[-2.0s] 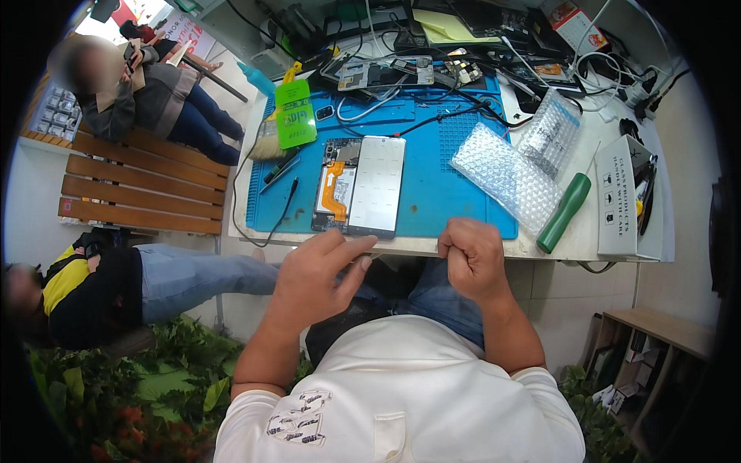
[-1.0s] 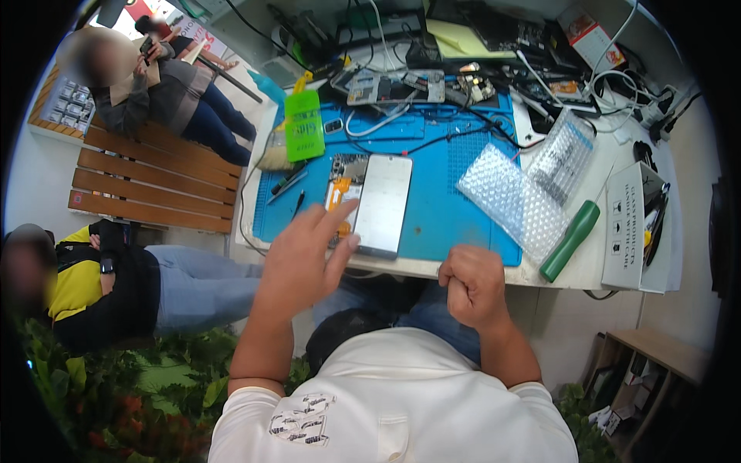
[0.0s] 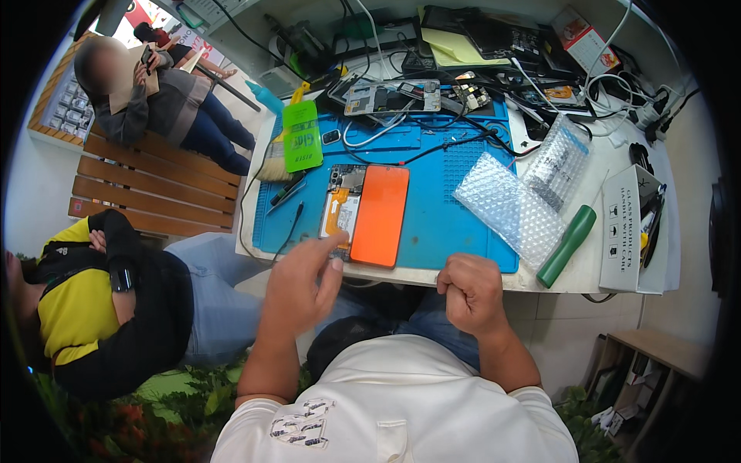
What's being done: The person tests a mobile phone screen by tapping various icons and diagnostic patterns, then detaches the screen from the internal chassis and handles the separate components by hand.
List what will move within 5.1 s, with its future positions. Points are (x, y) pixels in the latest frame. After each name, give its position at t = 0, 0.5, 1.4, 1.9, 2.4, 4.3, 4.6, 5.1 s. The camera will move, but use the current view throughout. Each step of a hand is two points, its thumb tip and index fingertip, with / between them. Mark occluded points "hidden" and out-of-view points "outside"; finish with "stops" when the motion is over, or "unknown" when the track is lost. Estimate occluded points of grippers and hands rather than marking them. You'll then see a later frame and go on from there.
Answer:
left hand: (336, 263)/(345, 237) (362, 309)/(382, 288) (355, 276)/(365, 221) (348, 271)/(367, 233) (349, 274)/(369, 235) (342, 246)/(352, 199) (354, 222)/(372, 182) (355, 213)/(373, 181)
right hand: (455, 283)/(449, 290) (457, 281)/(450, 287) (468, 305)/(461, 304) (470, 308)/(461, 306) (469, 301)/(460, 301) (464, 295)/(458, 297) stops

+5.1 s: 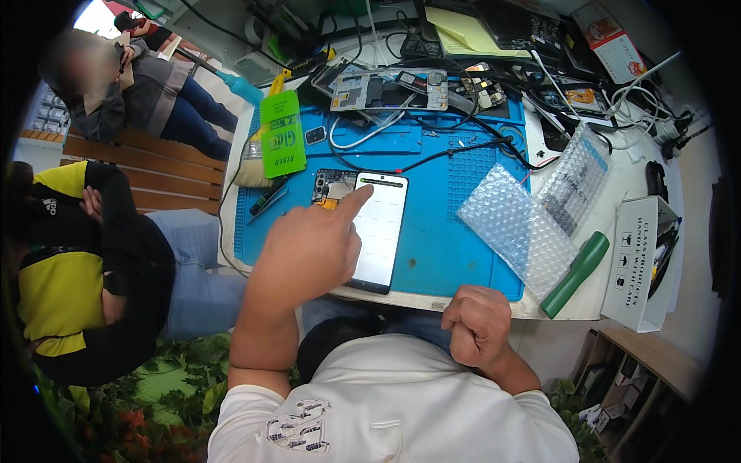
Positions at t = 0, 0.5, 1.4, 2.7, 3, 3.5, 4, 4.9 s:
left hand: (344, 228)/(365, 190) (343, 227)/(370, 188) (330, 308)/(354, 270) (347, 246)/(374, 198) (359, 231)/(388, 186) (320, 243)/(346, 189) (348, 228)/(358, 197) (321, 217)/(326, 185)

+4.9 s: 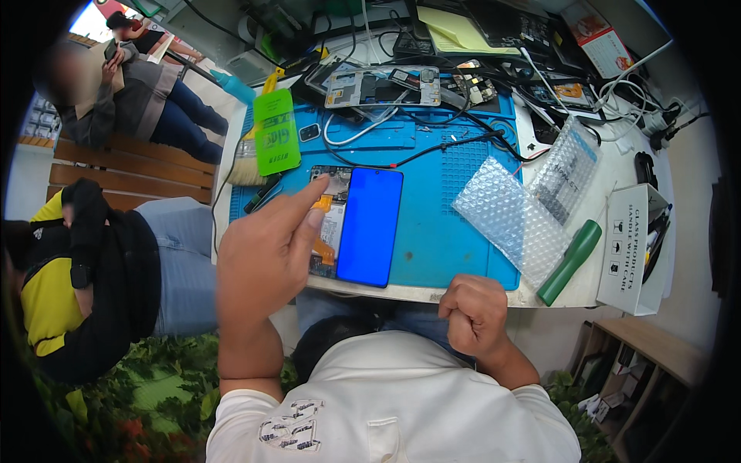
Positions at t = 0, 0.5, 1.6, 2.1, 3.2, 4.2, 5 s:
left hand: (318, 211)/(323, 179) (298, 280)/(295, 248) (390, 284)/(368, 229) (296, 279)/(294, 255) (311, 194)/(330, 149) (321, 191)/(323, 175) (316, 187)/(313, 170)
right hand: (460, 310)/(452, 313) (463, 301)/(453, 306) (469, 279)/(455, 285) (469, 290)/(457, 295) (459, 297)/(451, 303) stops

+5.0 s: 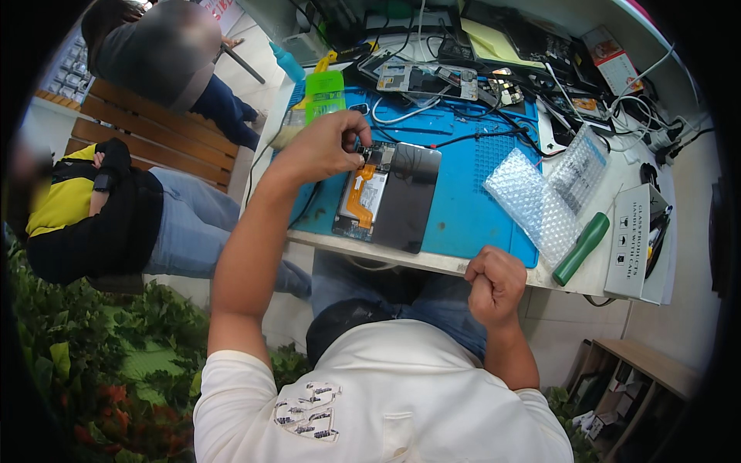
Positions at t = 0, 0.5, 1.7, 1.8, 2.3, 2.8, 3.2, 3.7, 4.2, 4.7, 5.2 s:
phone screen panel with gold back: (406, 198) (406, 198) (411, 200) (411, 200) (409, 195) (471, 126) (447, 145) (418, 166) (429, 191) (433, 218) (520, 187)
left hand: (360, 160)/(360, 144) (358, 210)/(365, 184) (389, 196)/(402, 183) (388, 200)/(402, 187) (372, 189)/(395, 174) (365, 152)/(369, 128) (408, 158)/(401, 124) (377, 156)/(367, 125) (375, 148)/(383, 137) (385, 159)/(401, 154) (313, 164)/(323, 151)
right hand: (483, 274)/(476, 277) (476, 258)/(469, 259) (410, 252)/(423, 243) (410, 253)/(423, 243) (410, 249)/(415, 241) (517, 138)/(518, 134) (521, 172)/(508, 167) (463, 212)/(465, 197) (462, 229)/(454, 217) (450, 254)/(441, 245) (528, 218)/(522, 210)

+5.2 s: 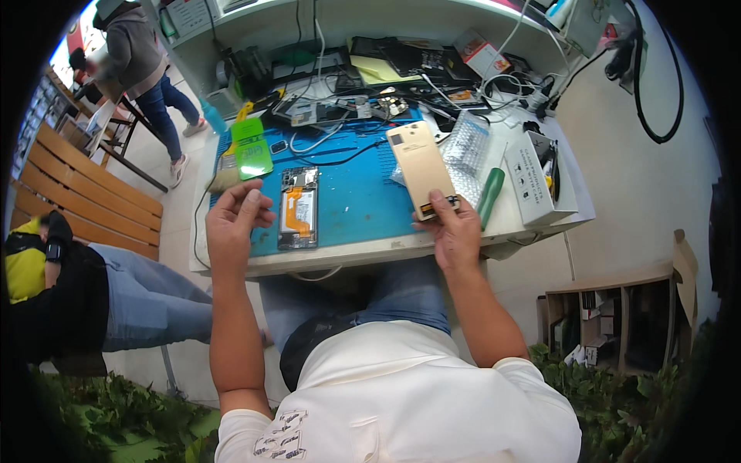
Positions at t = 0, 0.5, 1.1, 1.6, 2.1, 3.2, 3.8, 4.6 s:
phone screen panel with gold back: (423, 170) (373, 186) (430, 174) stops
small light-blue squeeze bottle: (214, 118) (214, 118) (214, 118) (214, 118) (214, 118) (277, 59) (290, 78) (293, 77)
left hand: (254, 191)/(259, 183) (368, 184)/(363, 173) (337, 190)/(293, 155) (326, 218)/(278, 181) (322, 215)/(279, 176) (285, 53)/(272, 50) (282, 67)/(268, 56) (292, 164)/(286, 155)
right hand: (436, 190)/(429, 189) (420, 203)/(403, 198) (444, 186)/(449, 166) (430, 188)/(441, 169) (322, 199)/(328, 175) (333, 213)/(331, 201) (327, 221)/(327, 207) (317, 226)/(322, 224)

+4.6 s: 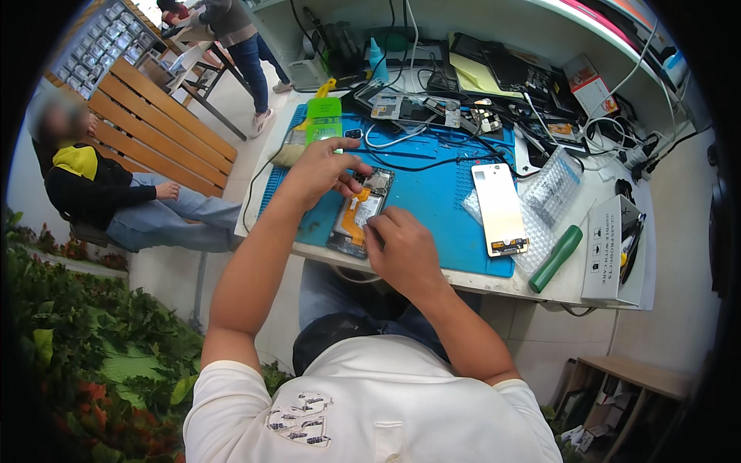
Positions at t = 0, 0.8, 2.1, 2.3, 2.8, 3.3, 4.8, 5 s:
open phone chassis with orange flex cable: (360, 211) (360, 211) (361, 210) (364, 211) (364, 214) (362, 229) (370, 211) (371, 210)
left hand: (359, 158)/(357, 145) (358, 146)/(354, 145) (367, 161)/(366, 126) (369, 166)/(369, 116) (373, 160)/(371, 127) (379, 147)/(380, 122) (376, 169)/(382, 141) (379, 167)/(385, 145)
right hand: (369, 231)/(374, 230) (366, 234)/(372, 233) (367, 233)/(371, 231) (369, 231)/(373, 230) (368, 230)/(373, 229) (370, 223)/(372, 218) (372, 227)/(371, 219) (344, 97)/(338, 6)

